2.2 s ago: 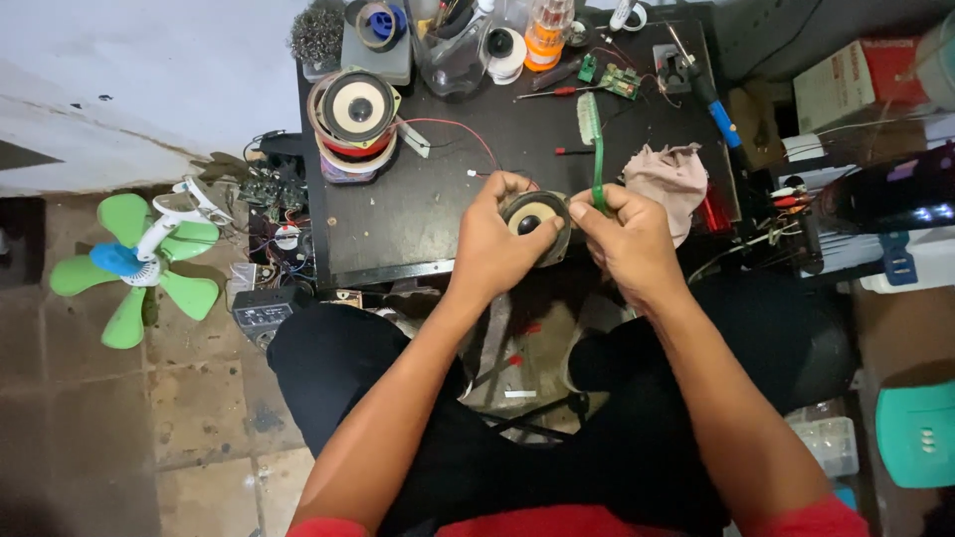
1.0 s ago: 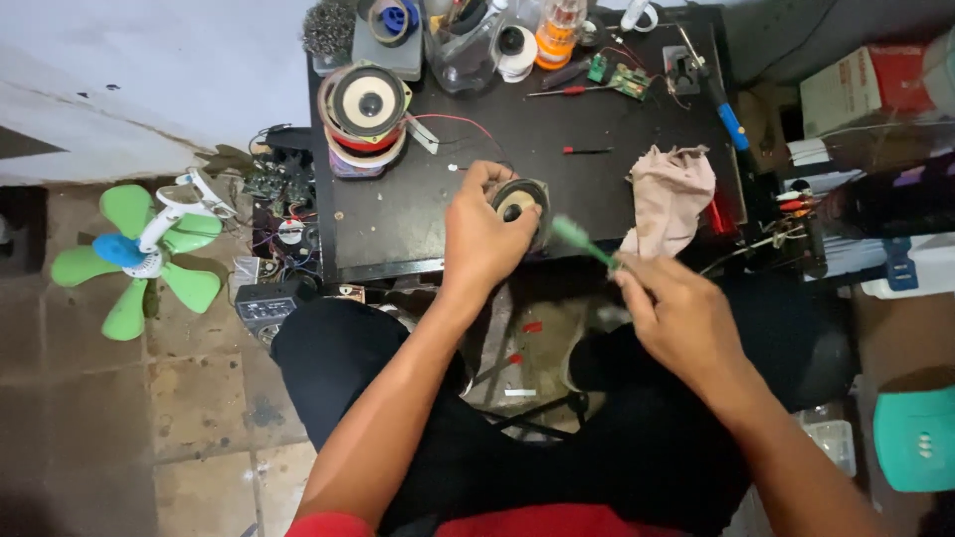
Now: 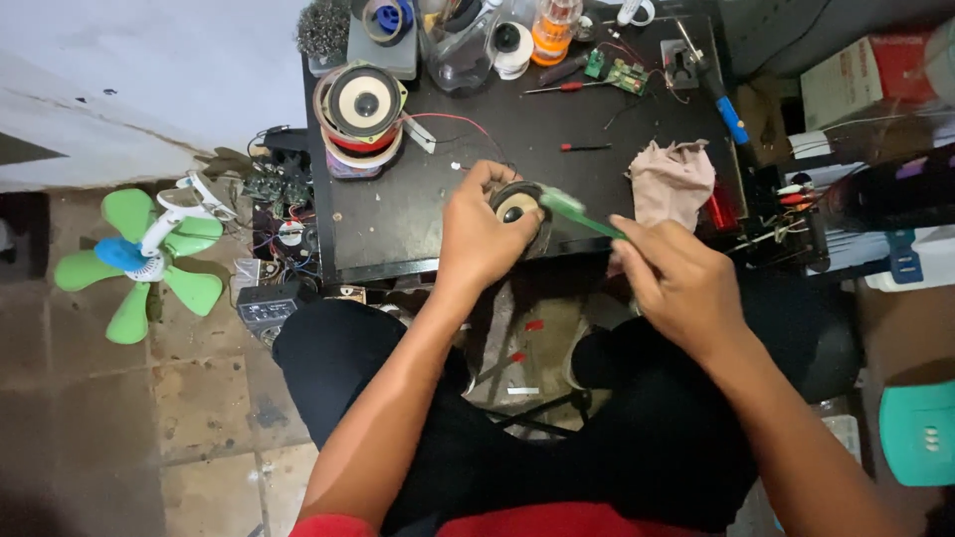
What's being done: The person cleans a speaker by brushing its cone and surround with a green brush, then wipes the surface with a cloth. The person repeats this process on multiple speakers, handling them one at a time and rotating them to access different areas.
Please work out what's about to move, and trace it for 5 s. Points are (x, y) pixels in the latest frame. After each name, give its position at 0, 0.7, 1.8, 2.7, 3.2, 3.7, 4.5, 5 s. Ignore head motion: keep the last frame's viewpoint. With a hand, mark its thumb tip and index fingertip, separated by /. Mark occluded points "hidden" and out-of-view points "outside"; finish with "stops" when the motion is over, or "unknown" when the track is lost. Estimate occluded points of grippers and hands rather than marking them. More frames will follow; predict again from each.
small round speaker with cream cone: (515, 215) (508, 211) (505, 195) (501, 191) (502, 192) (499, 191) (494, 183) (537, 190)
green toothbrush: (604, 230) (591, 294) (571, 252) (545, 262) (572, 278) (551, 252) (580, 258) (608, 174)
left hand: (533, 211)/(516, 186) (523, 207)/(508, 181) (526, 194)/(501, 158) (516, 187)/(488, 155) (519, 187)/(487, 156) (517, 187)/(487, 156) (515, 177)/(485, 147) (557, 189)/(532, 160)
right hand: (616, 246)/(606, 222) (601, 301)/(589, 284) (579, 276)/(570, 259) (549, 285)/(543, 275) (580, 302)/(566, 288) (559, 273)/(549, 260) (585, 283)/(576, 271) (584, 184)/(579, 190)

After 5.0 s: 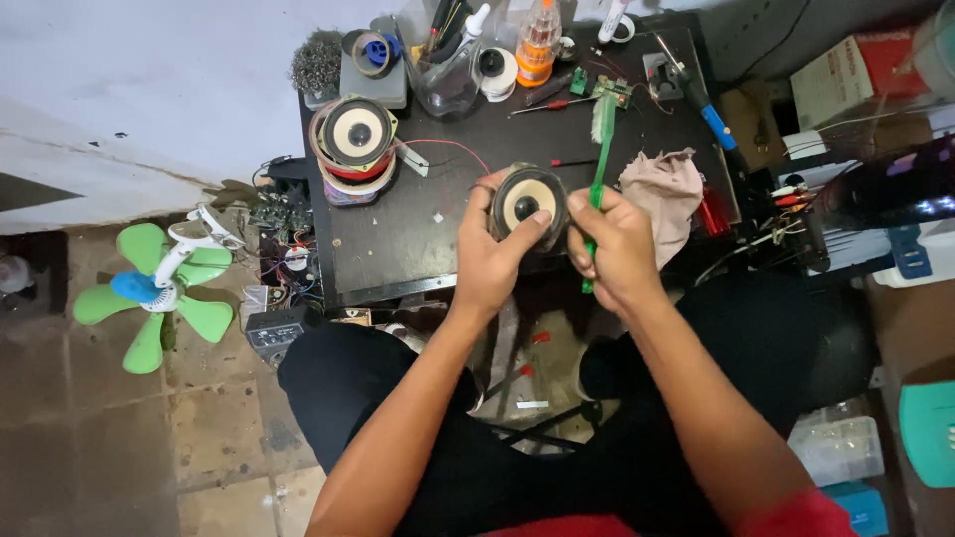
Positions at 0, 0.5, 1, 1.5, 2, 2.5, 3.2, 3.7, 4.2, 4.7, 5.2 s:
small round speaker with cream cone: (527, 207) (517, 230) (513, 234) (515, 241) (524, 248) (522, 251) (510, 241) (503, 235) (503, 229) (503, 223) (504, 218)
green toothbrush: (597, 188) (571, 186) (571, 192) (573, 254) (573, 245) (581, 241) (585, 265) (584, 275) (582, 277) (579, 269) (581, 259)
left hand: (544, 206)/(520, 179) (540, 214)/(518, 211) (527, 218)/(514, 220) (531, 227)/(522, 225) (539, 242)/(531, 229) (537, 243)/(528, 232) (525, 229)/(515, 226) (515, 222)/(503, 223) (515, 218)/(506, 219) (512, 215)/(503, 215) (513, 205)/(503, 205)
right hand: (574, 198)/(569, 205) (548, 203)/(548, 209) (572, 200)/(552, 221) (586, 264)/(574, 257) (582, 253)/(575, 244) (592, 251)/(589, 247) (598, 277)/(589, 265) (592, 284)/(584, 280) (598, 286)/(585, 281) (598, 281)/(583, 279) (601, 270)/(582, 267)

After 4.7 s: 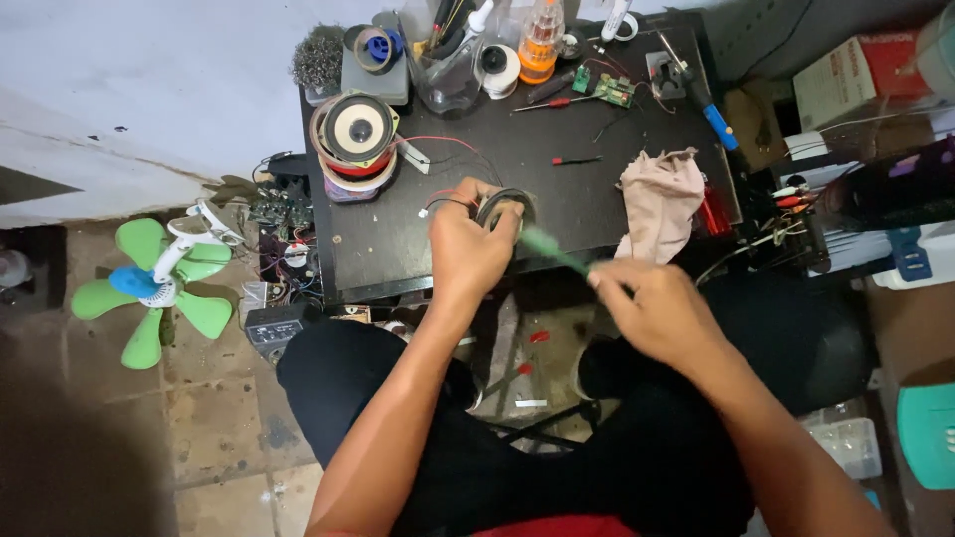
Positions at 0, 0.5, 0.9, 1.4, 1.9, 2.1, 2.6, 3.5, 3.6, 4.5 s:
small round speaker with cream cone: (503, 221) (504, 216) (502, 215) (496, 204) (495, 207) (495, 206) (497, 209) (491, 203) (491, 202) (484, 206)
green toothbrush: (579, 267) (581, 258) (561, 287) (602, 254) (579, 251) (579, 251) (596, 234) (571, 264) (568, 259) (558, 268)
left hand: (512, 213)/(503, 213) (513, 203)/(503, 203) (510, 200)/(500, 200) (521, 214)/(503, 175) (512, 218)/(507, 179) (517, 220)/(512, 181) (512, 223)/(509, 189) (514, 183)/(502, 177) (511, 180)/(499, 175) (383, 167)/(459, 191)
right hand: (598, 280)/(582, 277) (601, 269)/(581, 266) (580, 298)/(561, 301) (610, 266)/(593, 268) (581, 257)/(579, 249) (581, 258)/(577, 248) (599, 249)/(609, 236) (577, 274)/(565, 267) (567, 277)/(565, 271) (559, 279)/(556, 266)

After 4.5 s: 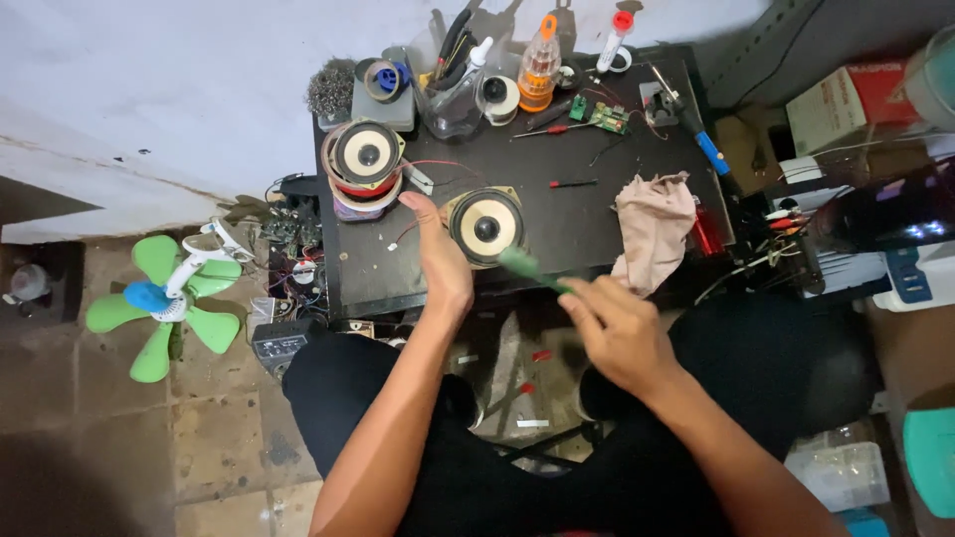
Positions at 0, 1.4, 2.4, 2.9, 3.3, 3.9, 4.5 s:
small round speaker with cream cone: (486, 227) (494, 230) (504, 240) (522, 240) (530, 246) (533, 242) (489, 224)
green toothbrush: (557, 286) (527, 248) (564, 187) (553, 189) stops
left hand: (392, 189)/(463, 212) (397, 181)/(476, 206) (414, 190)/(526, 207) (454, 184)/(537, 196) (455, 189)/(542, 197) (463, 199)/(533, 193) (401, 190)/(483, 174)
right hand: (558, 297)/(555, 284) (545, 258)/(559, 254) (578, 205)/(584, 195) (527, 263)/(542, 186) (536, 256)/(548, 191) (507, 254)/(523, 239) (665, 209)/(691, 180)

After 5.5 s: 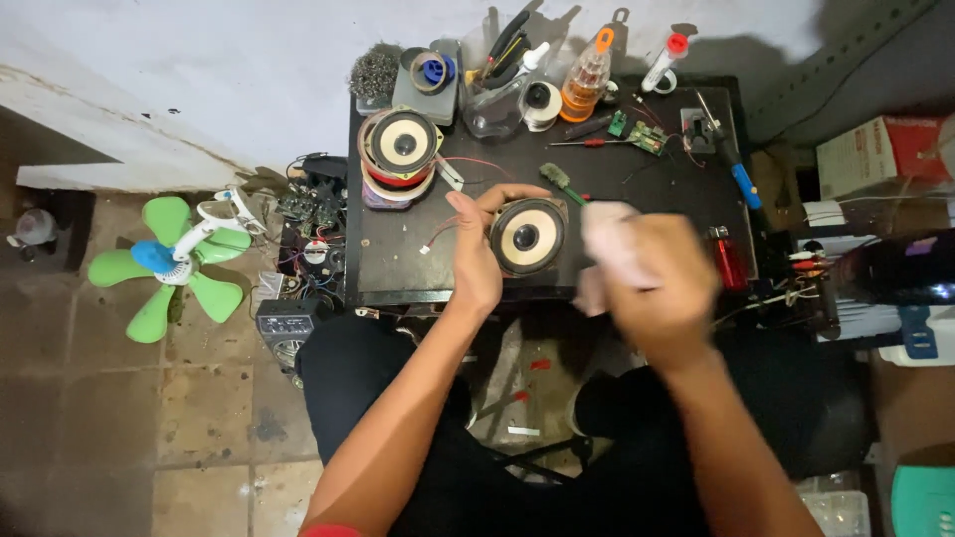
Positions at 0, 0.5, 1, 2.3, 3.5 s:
small round speaker with cream cone: (527, 236) (547, 245) (548, 244) (533, 240) (543, 240)
pale pink cloth: (613, 251) (546, 250) (565, 248) (658, 260) (554, 241)
left hand: (448, 191)/(549, 188) (498, 187)/(562, 207) (497, 187)/(558, 210) (448, 179)/(537, 244) (485, 197)/(563, 211)
right hand: (608, 244)/(616, 240) (560, 247)/(544, 245) (577, 245)/(560, 236) (665, 227)/(663, 201) (548, 248)/(542, 244)

